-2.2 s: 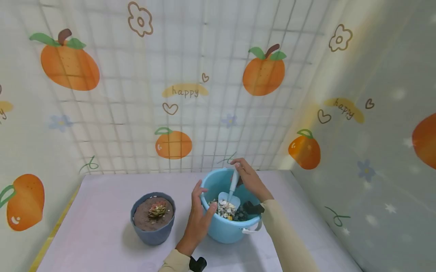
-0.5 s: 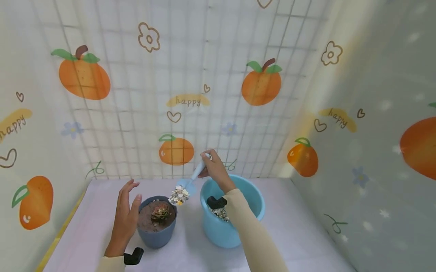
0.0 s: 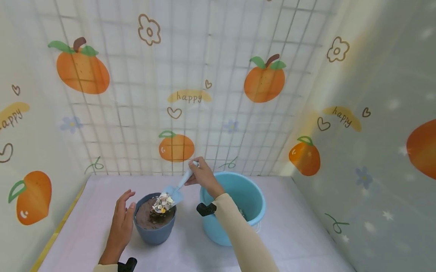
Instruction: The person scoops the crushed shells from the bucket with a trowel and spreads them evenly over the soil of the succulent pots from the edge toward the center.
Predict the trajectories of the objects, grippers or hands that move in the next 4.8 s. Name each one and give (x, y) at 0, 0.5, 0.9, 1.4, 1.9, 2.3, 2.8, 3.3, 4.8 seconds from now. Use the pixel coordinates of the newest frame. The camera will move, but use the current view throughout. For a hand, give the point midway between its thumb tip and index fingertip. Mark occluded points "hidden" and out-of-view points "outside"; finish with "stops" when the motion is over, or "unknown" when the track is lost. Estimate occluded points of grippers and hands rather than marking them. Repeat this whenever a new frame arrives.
light blue plastic trowel: (179, 187) (175, 192) (174, 192) stops
right hand: (204, 161) (200, 165) (199, 166) stops

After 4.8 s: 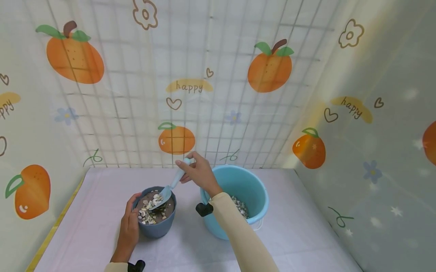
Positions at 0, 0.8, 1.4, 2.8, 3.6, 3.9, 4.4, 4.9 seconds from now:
light blue plastic trowel: (171, 187) (171, 187) (171, 187) (225, 158) (237, 183) (234, 188) (230, 193) (228, 194)
left hand: (155, 196) (155, 197) (155, 197) (198, 175) (227, 188) (231, 192) (231, 197) (229, 202)
right hand: (196, 161) (197, 162) (197, 160) (249, 141) (260, 157) (254, 168) (246, 175) (246, 177)

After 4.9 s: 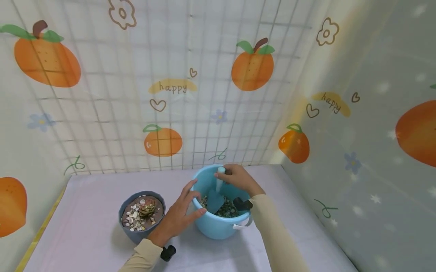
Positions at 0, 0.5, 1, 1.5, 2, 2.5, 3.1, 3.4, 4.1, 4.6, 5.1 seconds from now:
light blue plastic trowel: (217, 193) (217, 194) (217, 198) (217, 199) (218, 200) (219, 202) (218, 202) (218, 203) (219, 198) stops

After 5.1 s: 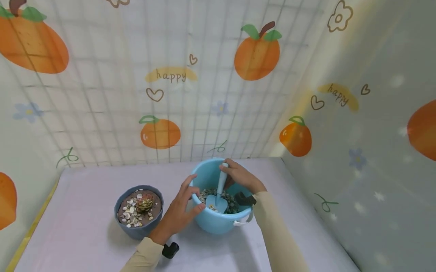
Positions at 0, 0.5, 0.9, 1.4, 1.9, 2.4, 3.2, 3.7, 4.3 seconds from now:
light blue plastic trowel: (219, 193) (221, 189) (222, 188) (224, 185) (224, 179) (205, 169) (171, 174) (167, 178) (164, 182)
left hand: (217, 197) (216, 196) (217, 195) (217, 193) (209, 184) (186, 176) (153, 177) (154, 184) (144, 189)
right hand: (234, 168) (234, 158) (236, 156) (237, 153) (239, 147) (224, 136) (191, 141) (188, 147) (183, 151)

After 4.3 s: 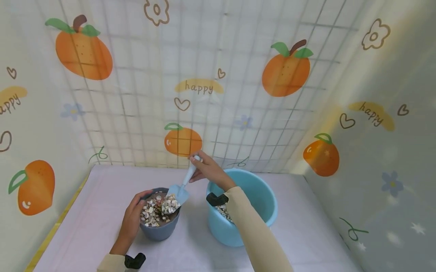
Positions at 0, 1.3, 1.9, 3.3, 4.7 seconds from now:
light blue plastic trowel: (183, 186) (180, 185) (179, 185) (175, 188) (181, 176)
left hand: (164, 192) (161, 194) (161, 194) (167, 191) (170, 177)
right hand: (204, 158) (201, 157) (201, 157) (198, 158) (214, 146)

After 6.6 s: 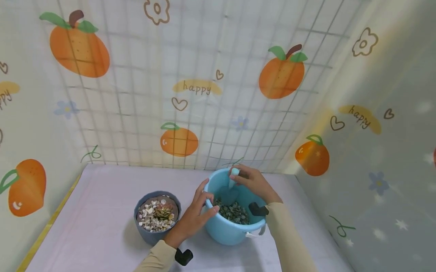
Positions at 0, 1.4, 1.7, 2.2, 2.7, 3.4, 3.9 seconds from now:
light blue plastic trowel: (230, 189) (234, 205) (232, 206) (231, 201) (233, 199) (234, 195) (235, 194)
right hand: (244, 173) (242, 183) (241, 182) (244, 171) (247, 168) (250, 164) (252, 162)

